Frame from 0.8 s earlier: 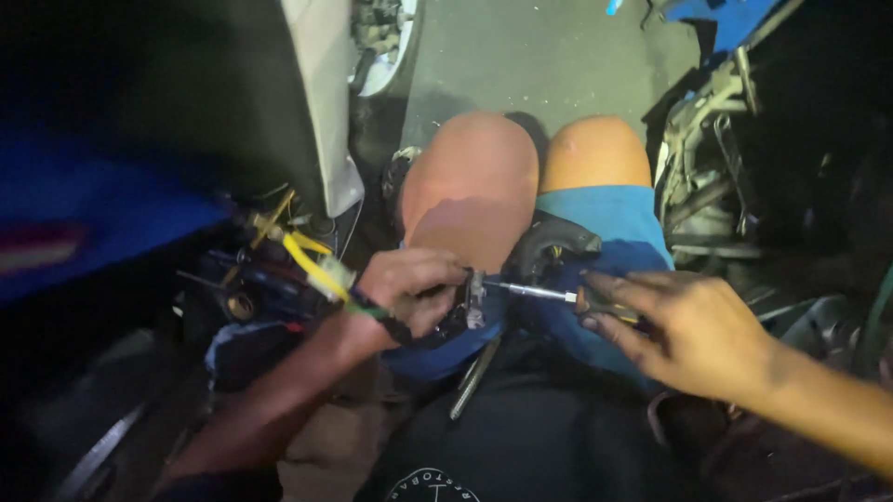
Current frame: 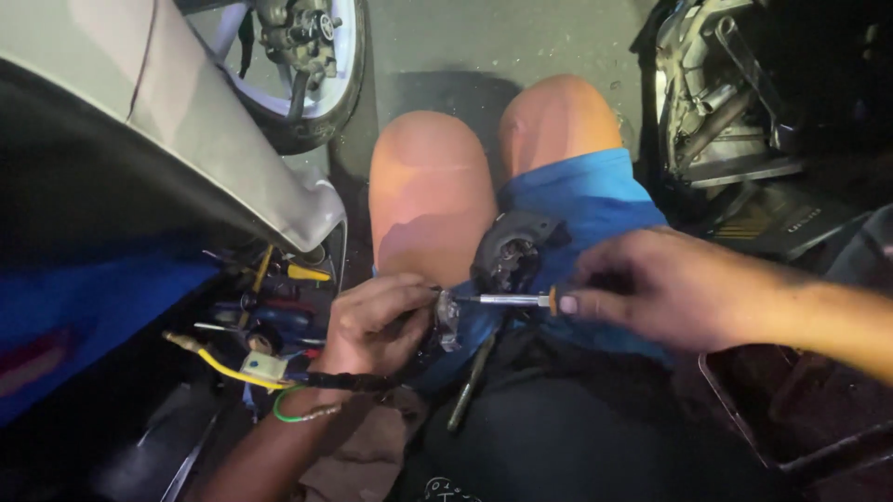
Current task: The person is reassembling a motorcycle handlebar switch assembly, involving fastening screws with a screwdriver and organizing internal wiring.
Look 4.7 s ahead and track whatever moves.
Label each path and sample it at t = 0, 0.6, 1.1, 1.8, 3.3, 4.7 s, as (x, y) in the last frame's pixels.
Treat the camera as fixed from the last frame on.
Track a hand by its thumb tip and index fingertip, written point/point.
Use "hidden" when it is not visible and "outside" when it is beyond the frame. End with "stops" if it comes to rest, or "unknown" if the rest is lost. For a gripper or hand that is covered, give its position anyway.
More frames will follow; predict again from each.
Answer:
screwdriver with orange-black handle: (547, 301) (542, 295) (536, 285) (537, 295) (541, 292) (560, 262)
handlebar switch with wire harness: (440, 325) (435, 319) (432, 313) (439, 320) (440, 327) (387, 350)
left hand: (429, 304)/(433, 300) (427, 302)/(430, 294) (422, 298)/(425, 293) (431, 302)/(431, 296) (427, 312)/(432, 302) (375, 339)/(365, 331)
right hand: (562, 311)/(567, 311) (565, 305)/(564, 301) (562, 292)/(565, 281) (561, 330)/(575, 308) (584, 306)/(561, 270) (595, 281)/(552, 244)

